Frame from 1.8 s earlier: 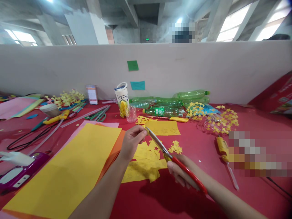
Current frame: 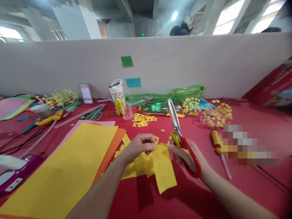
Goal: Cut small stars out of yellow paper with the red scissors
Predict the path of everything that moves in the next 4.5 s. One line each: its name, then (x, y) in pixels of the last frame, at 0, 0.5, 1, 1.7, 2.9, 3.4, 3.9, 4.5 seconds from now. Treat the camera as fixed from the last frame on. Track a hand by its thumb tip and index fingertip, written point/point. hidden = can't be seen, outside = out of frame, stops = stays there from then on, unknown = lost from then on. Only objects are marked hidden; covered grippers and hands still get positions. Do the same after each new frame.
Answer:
red-handled scissors: (180, 136) (169, 147) (170, 145) (167, 148) (167, 152) (167, 152) (181, 134) (184, 131)
yellow paper strip: (164, 168) (166, 182) (162, 175) (127, 192) stops
small yellow paper star: hidden hidden hidden (147, 132) (141, 127) (140, 128) (153, 135) hidden
left hand: (156, 147)/(154, 149) (162, 158)/(164, 159) (161, 155)/(161, 156) (147, 133)/(147, 135) (141, 129)/(140, 130) (140, 129)/(140, 130) (153, 135)/(153, 139) (170, 143)/(170, 144)
right hand: (167, 145)/(171, 150) (167, 158)/(170, 159) (168, 157)/(170, 157) (161, 157)/(172, 163) (161, 157)/(170, 168) (162, 158)/(172, 168) (174, 135)/(176, 146) (176, 131)/(180, 141)

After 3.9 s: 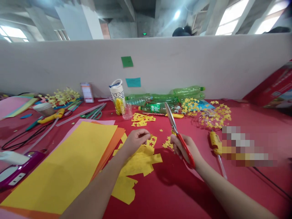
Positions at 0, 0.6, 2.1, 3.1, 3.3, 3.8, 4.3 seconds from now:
red-handled scissors: (178, 134) (181, 132) (171, 140) (170, 140) (165, 147) (163, 151) (163, 151)
yellow paper strip: (124, 189) (124, 189) (155, 150) (139, 135) (126, 127) (128, 128) (128, 128)
left hand: (150, 135)/(151, 139) (167, 143)/(168, 144) (159, 142)/(157, 140) (150, 137)/(153, 144) (137, 127)/(140, 130) (140, 130)/(141, 137) (139, 130)/(141, 133)
right hand: (171, 135)/(173, 146) (173, 131)/(177, 141) (163, 147)/(171, 150) (162, 147)/(170, 156) (158, 156)/(169, 160) (156, 159)/(168, 164) (155, 158)/(167, 166)

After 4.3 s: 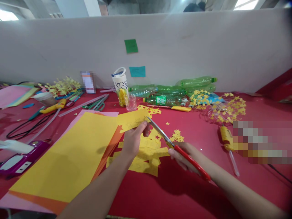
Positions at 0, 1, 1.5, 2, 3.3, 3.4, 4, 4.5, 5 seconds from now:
red-handled scissors: (173, 145) (173, 145) (173, 145) (176, 139) (172, 144) stops
yellow paper strip: (133, 120) (133, 119) (133, 120) hidden (145, 132) (146, 132) (144, 133) stops
right hand: (165, 152)/(176, 161) (165, 151)/(176, 160) (165, 152)/(176, 159) (169, 144)/(178, 153) (165, 150)/(172, 159) (165, 150)/(172, 160) (167, 149)/(173, 161) (166, 149)/(174, 162) (166, 149)/(175, 162)

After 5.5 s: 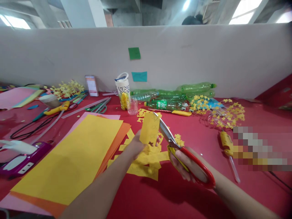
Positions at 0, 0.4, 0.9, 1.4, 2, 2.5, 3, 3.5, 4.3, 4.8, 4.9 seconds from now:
red-handled scissors: (177, 147) (175, 147) (172, 151) stops
yellow paper strip: (150, 128) (142, 126) (132, 124) (133, 118) (138, 111) (140, 112) (140, 112) (138, 112) (138, 118) stops
left hand: (157, 135)/(158, 135) (148, 128)/(157, 134) (144, 124)/(148, 131) (144, 125)/(144, 135) (145, 123)/(146, 128) (144, 124)/(146, 129) (145, 124)/(145, 129) (143, 123)/(146, 131) (147, 125)/(149, 138) (148, 125)/(151, 134) (148, 125)/(151, 135)
right hand: (173, 150)/(175, 166) (165, 153)/(175, 163) (163, 155)/(172, 165) (166, 156)/(174, 166) (167, 154)/(174, 167) (166, 154)/(175, 167) stops

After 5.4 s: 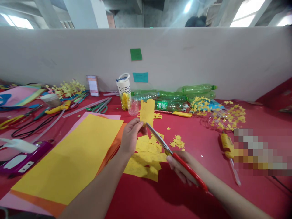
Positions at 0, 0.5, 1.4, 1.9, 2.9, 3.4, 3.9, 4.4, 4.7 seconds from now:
yellow paper strip: (147, 113) (149, 112) (155, 114) (156, 115) (149, 113) (149, 113) (158, 121) (154, 130) (159, 127)
left hand: (144, 122)/(145, 127) (145, 123)/(147, 128) (146, 124)/(146, 131) (145, 124)/(145, 131) (148, 127)/(149, 137) (148, 127)/(150, 136) (143, 123)/(144, 129) (145, 124)/(145, 128) (144, 125)/(143, 130)

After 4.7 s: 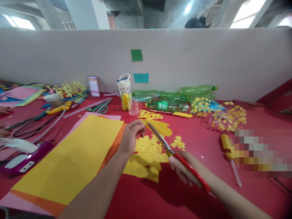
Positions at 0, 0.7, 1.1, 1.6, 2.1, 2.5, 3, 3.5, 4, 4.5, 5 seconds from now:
yellow paper strip: (159, 128) (159, 133) (159, 134) (159, 133) (159, 134) (158, 134) (158, 134) (157, 134) (159, 129) stops

